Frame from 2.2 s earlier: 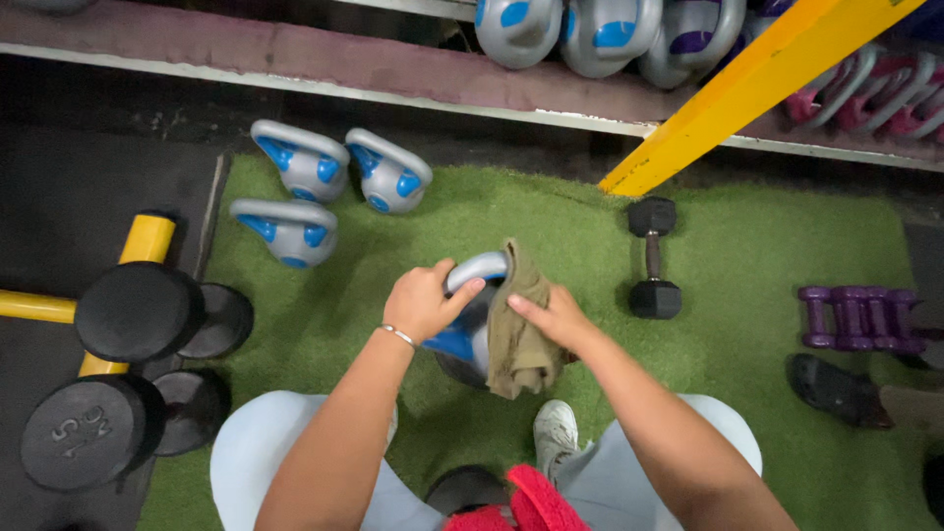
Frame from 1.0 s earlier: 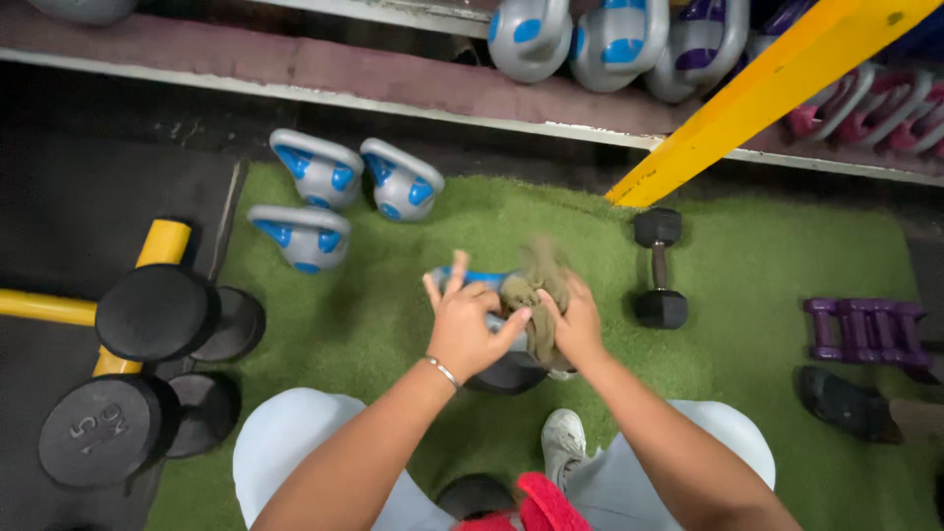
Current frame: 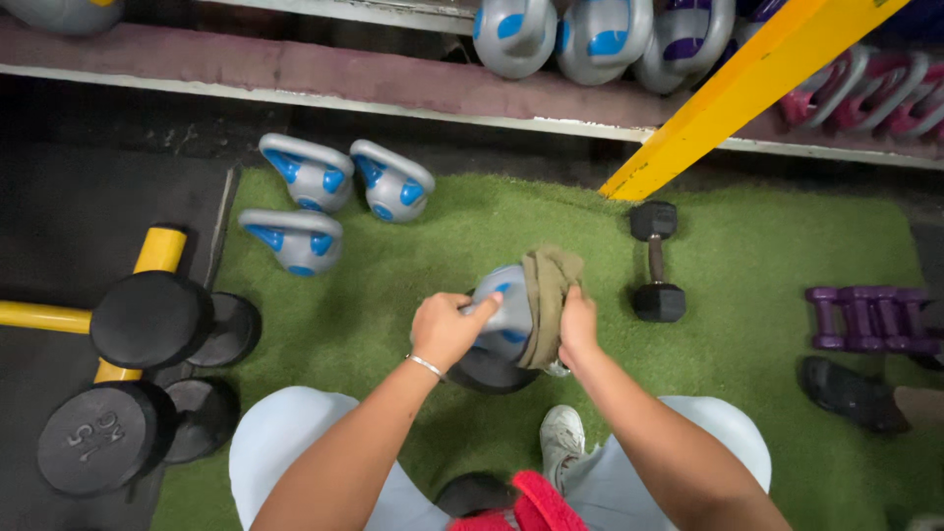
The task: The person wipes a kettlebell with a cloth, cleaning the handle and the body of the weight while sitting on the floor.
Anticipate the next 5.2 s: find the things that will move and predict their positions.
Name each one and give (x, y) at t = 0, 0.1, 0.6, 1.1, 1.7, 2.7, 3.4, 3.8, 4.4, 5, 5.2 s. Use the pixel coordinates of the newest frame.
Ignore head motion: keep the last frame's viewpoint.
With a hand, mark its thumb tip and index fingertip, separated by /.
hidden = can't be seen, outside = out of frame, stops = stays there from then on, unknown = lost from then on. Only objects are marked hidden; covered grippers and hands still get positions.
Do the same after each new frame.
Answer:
grey and blue kettlebell: (501, 313) (500, 310) (490, 315) (492, 314) (490, 319) (499, 325) (483, 318) stops
olive green cloth: (547, 302) (544, 297) (494, 302) (524, 299) (521, 303) (550, 315) (501, 321) (514, 311) (515, 315) stops
left hand: (499, 303)/(477, 312) (494, 292)/(478, 311) (463, 310)/(460, 328) (460, 276)/(453, 327) (471, 299)/(460, 336) (483, 280)/(478, 287) (459, 258)/(453, 268) (461, 251)/(443, 258) (452, 255)/(446, 261) (458, 247)/(442, 255) (459, 255)/(449, 260)
right hand: (559, 276)/(551, 287) (562, 285)/(564, 288) (507, 287)/(499, 273) (547, 299)/(544, 262) (516, 269)/(516, 250) (568, 284)/(559, 291) (502, 342)/(509, 299) (502, 353)/(498, 320) (544, 280)/(544, 268) (478, 381)/(469, 348) (484, 354)/(488, 323)

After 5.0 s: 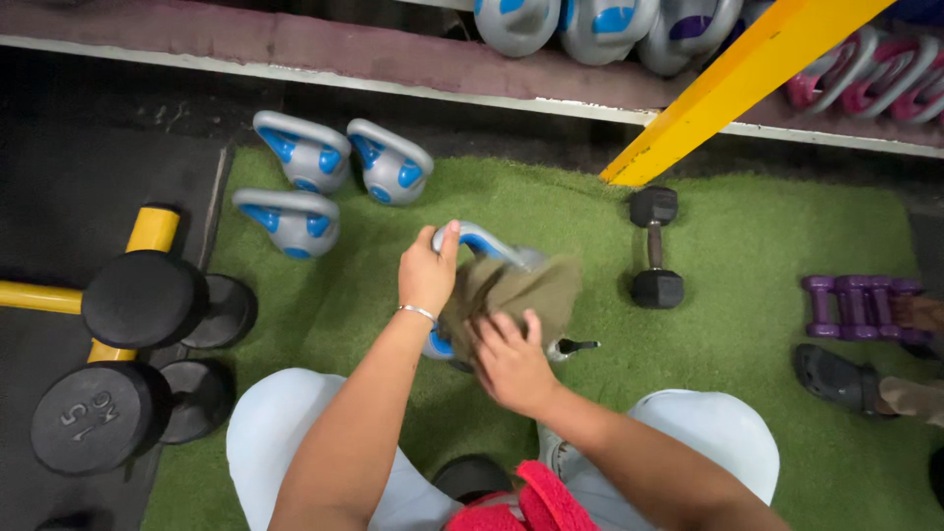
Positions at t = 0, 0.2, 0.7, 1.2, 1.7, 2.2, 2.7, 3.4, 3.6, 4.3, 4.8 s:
grey and blue kettlebell: (484, 289) (480, 291) (487, 295) (481, 303) (495, 299) (496, 310) (498, 297) (507, 286) (518, 294) (495, 309) (486, 297)
olive green cloth: (513, 299) (509, 301) (528, 302) (522, 308) (543, 307) (552, 334) (542, 280) (558, 311) (575, 307) (555, 296) (527, 290)
left hand: (457, 225)/(442, 234) (458, 234)/(449, 240) (451, 226)/(441, 237) (477, 256)/(466, 250) (460, 237)/(448, 243) (455, 244)/(445, 238) (514, 289)/(508, 235) (499, 277)/(480, 291) (549, 378)/(519, 336) (487, 301)/(470, 309) (470, 272)/(456, 293)
right hand: (476, 361)/(468, 328) (483, 334)/(487, 304) (561, 274)/(551, 269) (526, 270)/(524, 260) (563, 271)/(540, 280) (566, 288)/(555, 302) (513, 302)/(563, 261) (569, 272)/(558, 283) (572, 265)/(559, 273) (542, 286)/(557, 300) (526, 260)/(550, 266)

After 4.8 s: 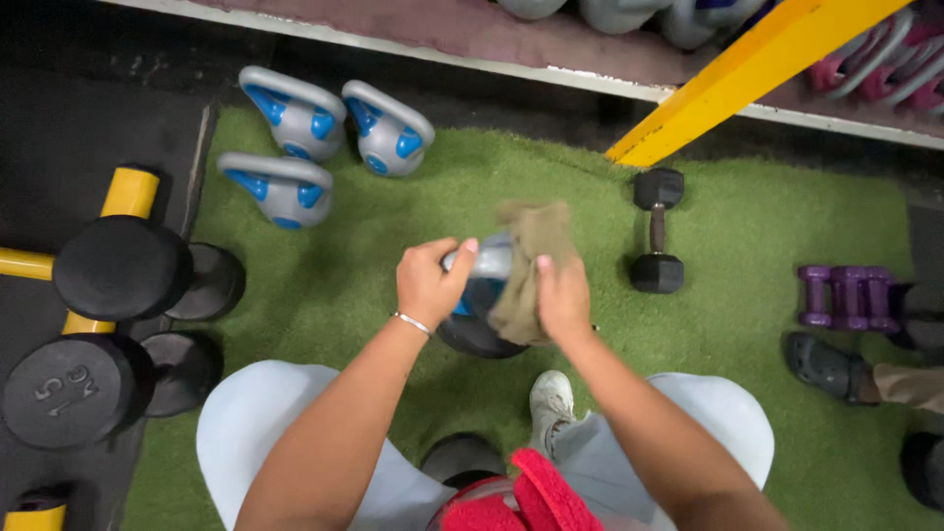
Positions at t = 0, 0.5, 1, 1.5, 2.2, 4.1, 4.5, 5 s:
left hand: (474, 248)/(458, 269) (444, 230)/(448, 245) (426, 224)/(433, 238) (437, 228)/(441, 240) (467, 242)/(461, 254) unknown
right hand: (533, 238)/(555, 244) (485, 326)/(511, 354) (549, 276)/(526, 295) (522, 246)/(544, 252) (525, 261)/(531, 258) (550, 246)/(547, 242) (545, 248)/(542, 244) (536, 255)/(540, 250)

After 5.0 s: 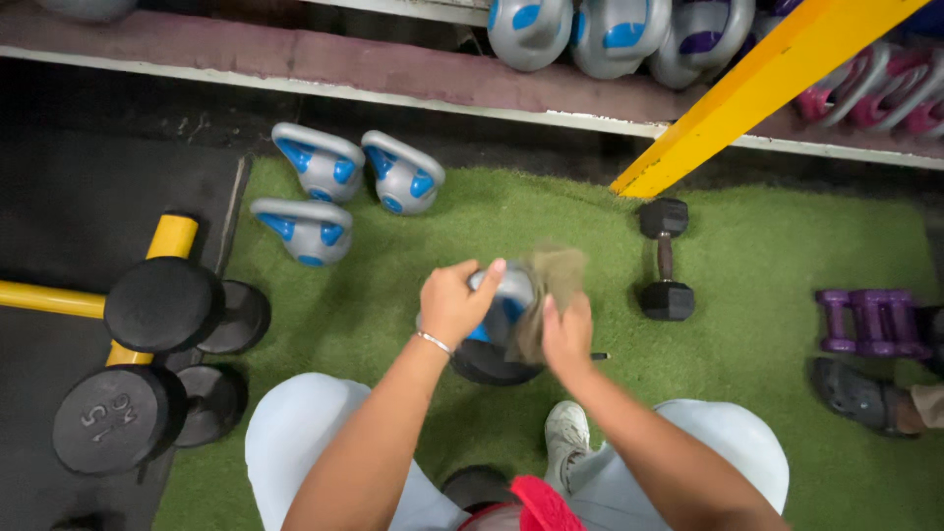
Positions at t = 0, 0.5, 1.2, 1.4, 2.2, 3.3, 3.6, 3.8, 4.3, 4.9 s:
grey and blue kettlebell: (499, 299) (506, 300) (505, 302) (510, 304) (510, 302) (504, 314) (517, 321) (505, 314) (514, 306) (491, 337)
olive green cloth: (547, 298) (547, 296) (539, 291) (556, 313) (546, 307) (547, 305) (558, 311) (548, 307) (548, 328) (548, 342)
left hand: (501, 270)/(487, 288) (493, 272)/(490, 290) (492, 277)/(486, 299) (479, 273)/(479, 293) (476, 276)/(480, 293) (480, 286)/(482, 297) (506, 304)/(502, 316) (476, 283)/(477, 295) (497, 309)/(460, 288) (472, 289)/(461, 308)
right hand: (544, 291)/(549, 286) (551, 281)/(566, 282) (550, 269)/(552, 280) (573, 282)/(560, 302) (565, 269)/(561, 282) (541, 299)/(548, 275) (543, 277)/(551, 276) (543, 291)/(546, 282) (575, 293)/(558, 299) (559, 297)/(563, 320)

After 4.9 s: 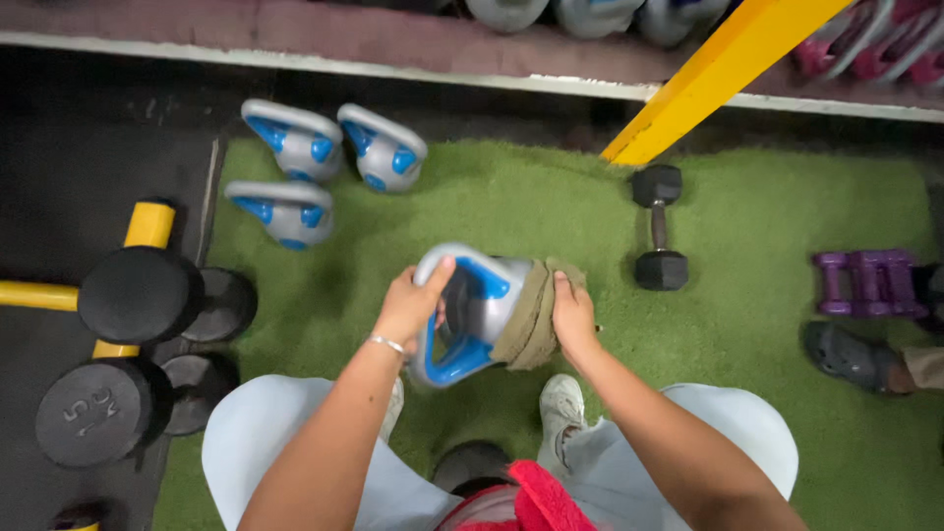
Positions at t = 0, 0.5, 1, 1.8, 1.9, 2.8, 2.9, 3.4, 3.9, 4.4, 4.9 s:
grey and blue kettlebell: (475, 313) (465, 296) (483, 283) (480, 290) (476, 289) (508, 293) (510, 290) (488, 300) (453, 299) (504, 285) (505, 290)
olive green cloth: (534, 316) (501, 287) (543, 292) (544, 293) (532, 268) (558, 316) (566, 308) (553, 299) (526, 287) (561, 275) (582, 252)
left hand: (452, 264)/(443, 285) (446, 241)/(436, 263) (459, 259)/(430, 232) (475, 251)/(440, 242) (474, 250)/(442, 241) (516, 310)/(516, 268) (541, 353)/(518, 323) (527, 320)/(489, 345) (518, 299)/(482, 295) (493, 307)/(481, 276) (476, 297)/(480, 256)
right hand: (544, 269)/(550, 293) (488, 341)/(487, 310) (564, 268)/(555, 267) (533, 284)/(550, 295) (511, 298)/(528, 288) (576, 271)/(557, 274) (581, 270)/(560, 272) (573, 262)/(553, 265) (549, 332)/(549, 284) (520, 306)/(525, 271) (552, 273)/(559, 253)

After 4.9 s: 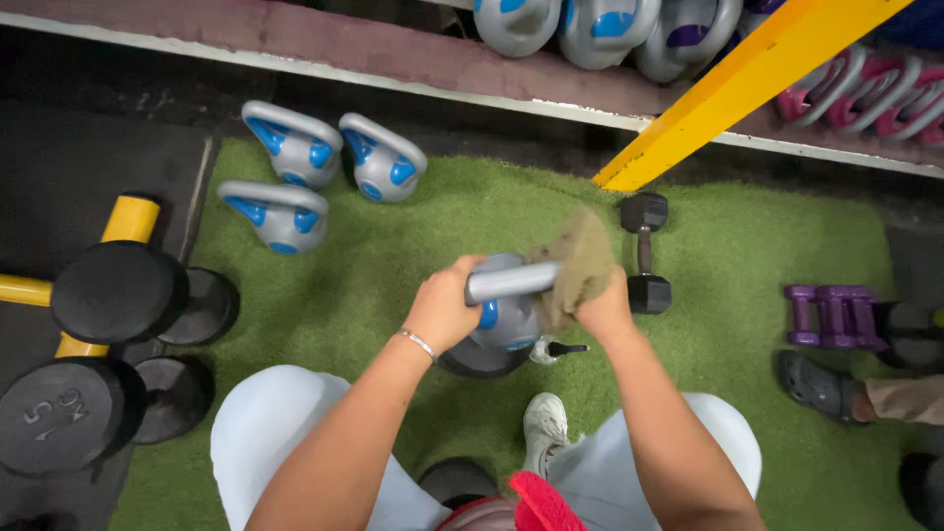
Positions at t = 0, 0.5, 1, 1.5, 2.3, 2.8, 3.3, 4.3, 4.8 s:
grey and blue kettlebell: (506, 299) (491, 293) (495, 305) (494, 301) (518, 289) (503, 287) (504, 301) (504, 289) (485, 290)
olive green cloth: (578, 268) (485, 295) (534, 263) (524, 271) (497, 315) (469, 318) (601, 218) (568, 244) (521, 282)
left hand: (478, 305)/(483, 265) (482, 328)/(474, 319) (482, 335)/(464, 319) (490, 303)/(445, 244) (489, 272)/(492, 271) (471, 247)/(492, 267) (500, 282)/(498, 288) (496, 331)/(494, 305) (499, 324)/(495, 305)
right hand: (548, 287)/(556, 268) (491, 292)/(495, 288) (557, 249)/(559, 236) (535, 269)/(538, 253) (436, 326)/(424, 318) (498, 333)/(484, 284) (588, 254)/(578, 233) (596, 243)/(586, 235) (494, 325)/(519, 273)

